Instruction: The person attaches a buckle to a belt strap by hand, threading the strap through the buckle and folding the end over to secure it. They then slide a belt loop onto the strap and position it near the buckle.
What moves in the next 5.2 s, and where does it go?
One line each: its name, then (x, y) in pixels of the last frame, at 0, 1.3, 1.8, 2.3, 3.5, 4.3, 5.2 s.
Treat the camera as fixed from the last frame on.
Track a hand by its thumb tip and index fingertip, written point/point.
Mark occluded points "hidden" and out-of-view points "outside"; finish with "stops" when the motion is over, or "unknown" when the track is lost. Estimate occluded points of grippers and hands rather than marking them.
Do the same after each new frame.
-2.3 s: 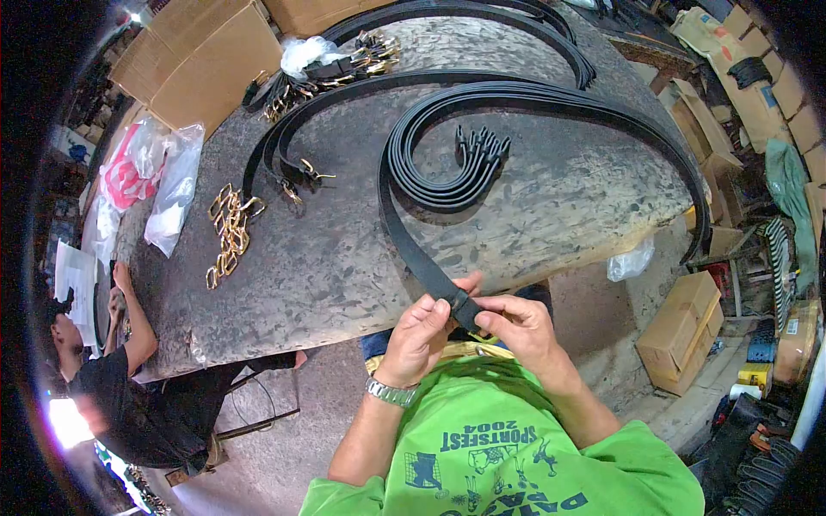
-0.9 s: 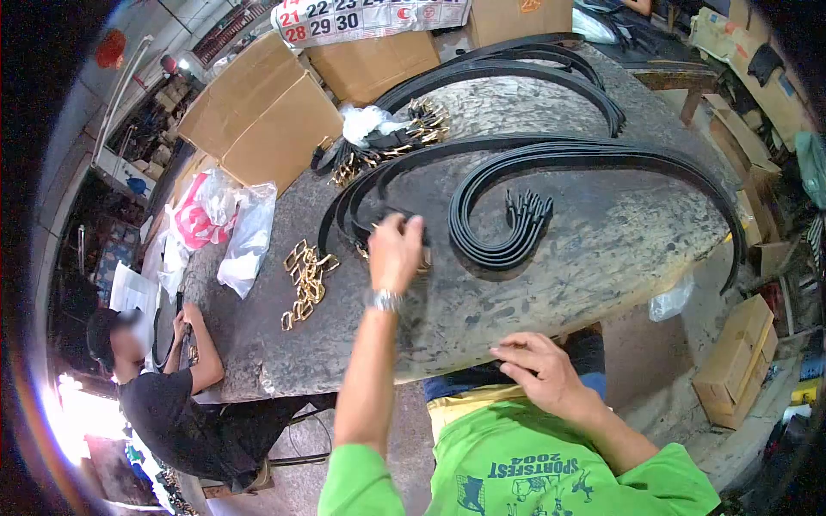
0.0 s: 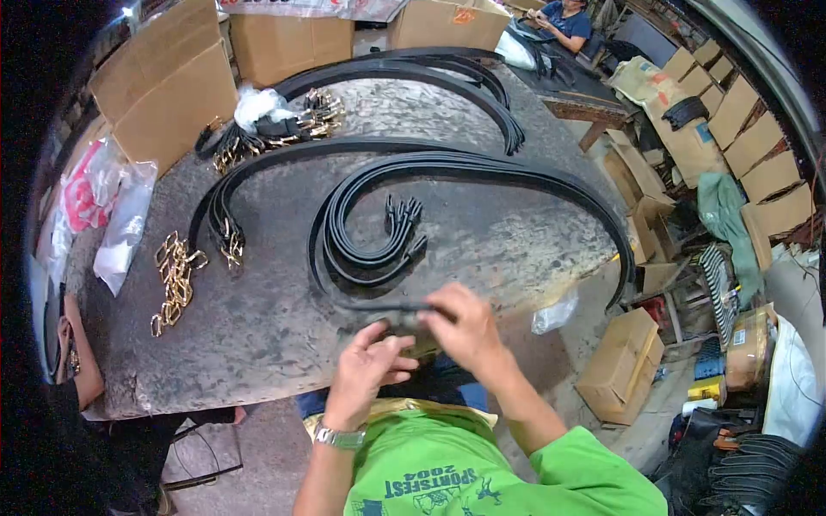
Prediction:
black leather belt strap: (314, 252) (297, 246) (299, 231) (300, 227) (307, 223) (307, 227) (296, 230)
left hand: (392, 336)/(389, 326) (361, 333)/(327, 303) (375, 353)/(360, 313) (372, 347)/(361, 310) (379, 349)/(369, 310) (371, 356)/(371, 313) (384, 350)/(375, 315)
right hand: (425, 315)/(427, 301) (388, 360)/(381, 357) (405, 360)/(404, 348) (384, 345)/(372, 337) (387, 346)/(382, 338) (408, 314)/(414, 306) (392, 338)/(385, 338)

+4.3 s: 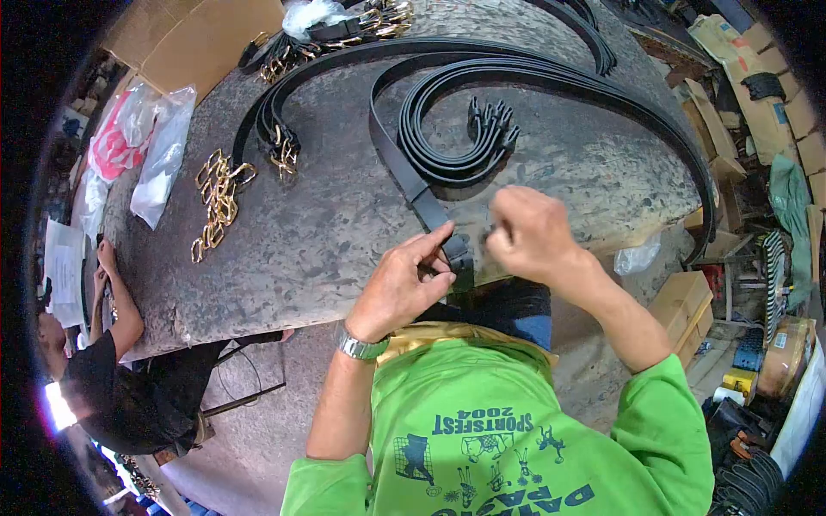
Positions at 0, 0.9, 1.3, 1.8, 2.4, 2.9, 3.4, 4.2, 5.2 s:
black leather belt strap: (377, 125) (364, 127) (363, 134) (363, 142) (360, 129) (369, 127) (366, 130) (378, 129) (343, 132)
left hand: (445, 279)/(449, 228) (465, 274)/(458, 230) (457, 266)/(454, 250) (450, 262)/(443, 260) (433, 223)/(436, 237) (428, 224)/(429, 252) (423, 226)/(419, 261) (426, 238)/(420, 272) (302, 218)/(301, 209)
right hand: (495, 233)/(503, 224) (475, 259)/(466, 259) (473, 253)/(464, 255) (463, 260)/(459, 254) (485, 257)/(471, 256) (488, 272)/(477, 256) (472, 265)/(472, 245) (473, 278)/(456, 261) (453, 242)/(454, 240)

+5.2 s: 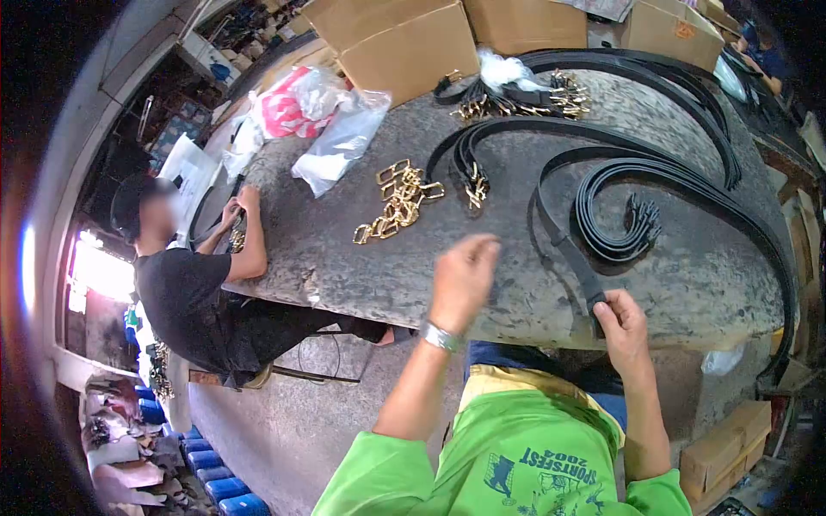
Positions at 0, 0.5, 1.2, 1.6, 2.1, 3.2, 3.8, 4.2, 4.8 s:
black leather belt strap: (538, 191) (543, 185) (560, 199) (558, 200) (563, 199) (563, 195) (552, 199) (554, 202) (564, 202)
gold metal buckle: (363, 235) (363, 235) (559, 330) (557, 333) (563, 341) (548, 346) (553, 347) (571, 329) (592, 347)
left hand: (493, 245)/(490, 238) (354, 242)/(344, 238) (547, 306)/(559, 311) (548, 310)/(559, 315) (554, 318)/(559, 323) (549, 338)/(552, 339) (556, 338)/(559, 330) (555, 333)/(564, 323) (576, 335)/(575, 325)
right hand: (596, 304)/(596, 303) (598, 295)/(595, 296) (574, 337)/(566, 328) (568, 344)/(565, 334) (583, 345)/(584, 340) (593, 342)/(585, 321) (571, 353)/(575, 319) (573, 356)/(578, 327) (594, 364)/(590, 360)

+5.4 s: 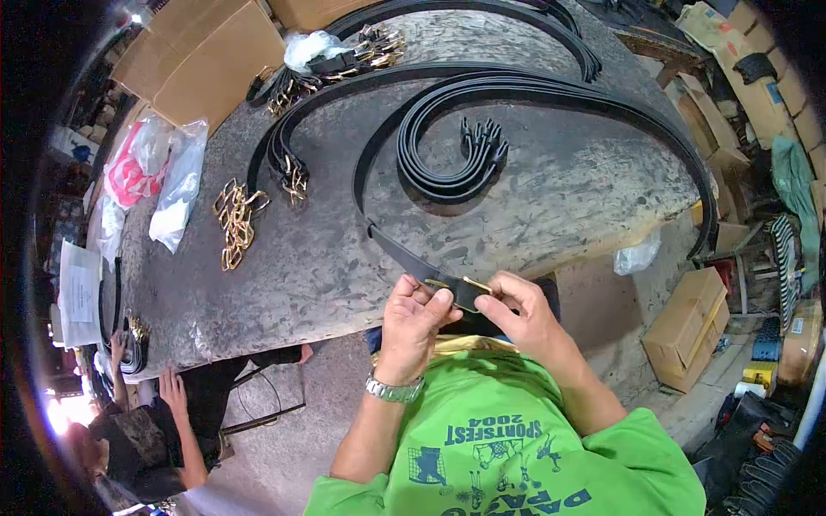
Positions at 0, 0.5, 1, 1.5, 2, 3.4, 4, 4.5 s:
black leather belt strap: (361, 170) (396, 168) (375, 153) (372, 154) (365, 162) (384, 167) (391, 151) (395, 151)
gold metal buckle: (470, 290) (489, 295) (480, 302) (473, 294) (464, 289) (495, 294) hidden hidden
left hand: (445, 295)/(434, 270) (470, 304)/(464, 298) (450, 275)/(451, 275) (448, 268)/(452, 271) (441, 265)/(444, 261) (456, 284)/(448, 268) (420, 244)/(424, 252) (447, 265)/(447, 255)
right hand: (479, 299)/(489, 304) (477, 307)/(481, 294) (479, 316)/(471, 308) (492, 300)/(490, 279) (475, 306)/(475, 278) (475, 300)/(483, 290) (485, 307)/(492, 303) (489, 304)/(484, 283)

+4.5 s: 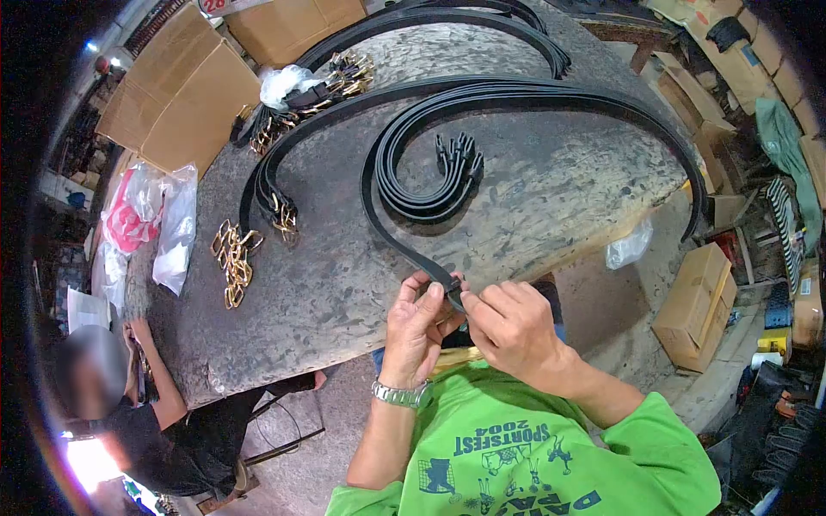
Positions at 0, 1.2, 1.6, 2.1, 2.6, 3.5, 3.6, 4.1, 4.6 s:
black leather belt strap: (366, 183) (290, 146) stops
left hand: (433, 284)/(434, 273) (341, 191)/(334, 182) (437, 283)/(436, 269) (445, 269)/(446, 277) (427, 263)/(417, 255) (427, 256)/(415, 256) (423, 253)/(414, 256) (416, 252)/(413, 260) (414, 255)/(419, 263)
right hand: (477, 318)/(469, 298) (498, 291)/(495, 261) (484, 201)/(477, 177) (478, 281)/(466, 273) (461, 290)/(454, 277) (451, 302)/(448, 287) (449, 302)/(450, 283) (450, 301)/(459, 276) (443, 319)/(431, 268)

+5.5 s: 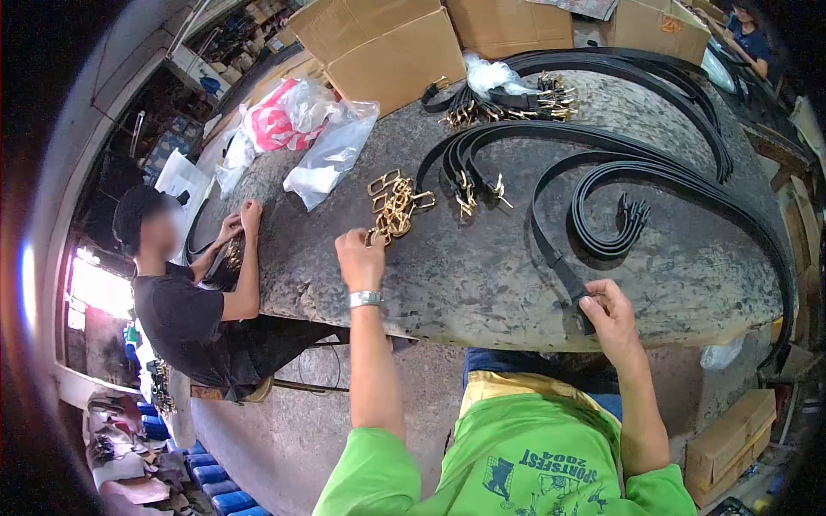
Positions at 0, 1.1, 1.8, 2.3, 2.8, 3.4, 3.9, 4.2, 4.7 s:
black leather belt strap: (536, 206) (556, 210) (553, 209) (552, 208) (551, 209) (560, 216) stops
gold metal buckle: (377, 237) (570, 321) (572, 299) (576, 306) (573, 320) (569, 315) (571, 319) (574, 321) (573, 332)
left hand: (376, 235)/(365, 232) (556, 314)/(554, 310) (551, 305)/(551, 295) (561, 314)/(562, 294) (560, 325)/(570, 301) (560, 314)/(554, 307) (559, 322)/(559, 316) (565, 327)/(562, 320) (558, 315)/(563, 310)
right hand: (583, 298)/(584, 291) (577, 322)/(584, 314) (582, 316)/(585, 294) (581, 315)/(586, 307) (579, 314)/(584, 308) (568, 336)/(571, 325) (574, 334)/(577, 332) (578, 334)/(582, 332) (576, 339)/(581, 340)

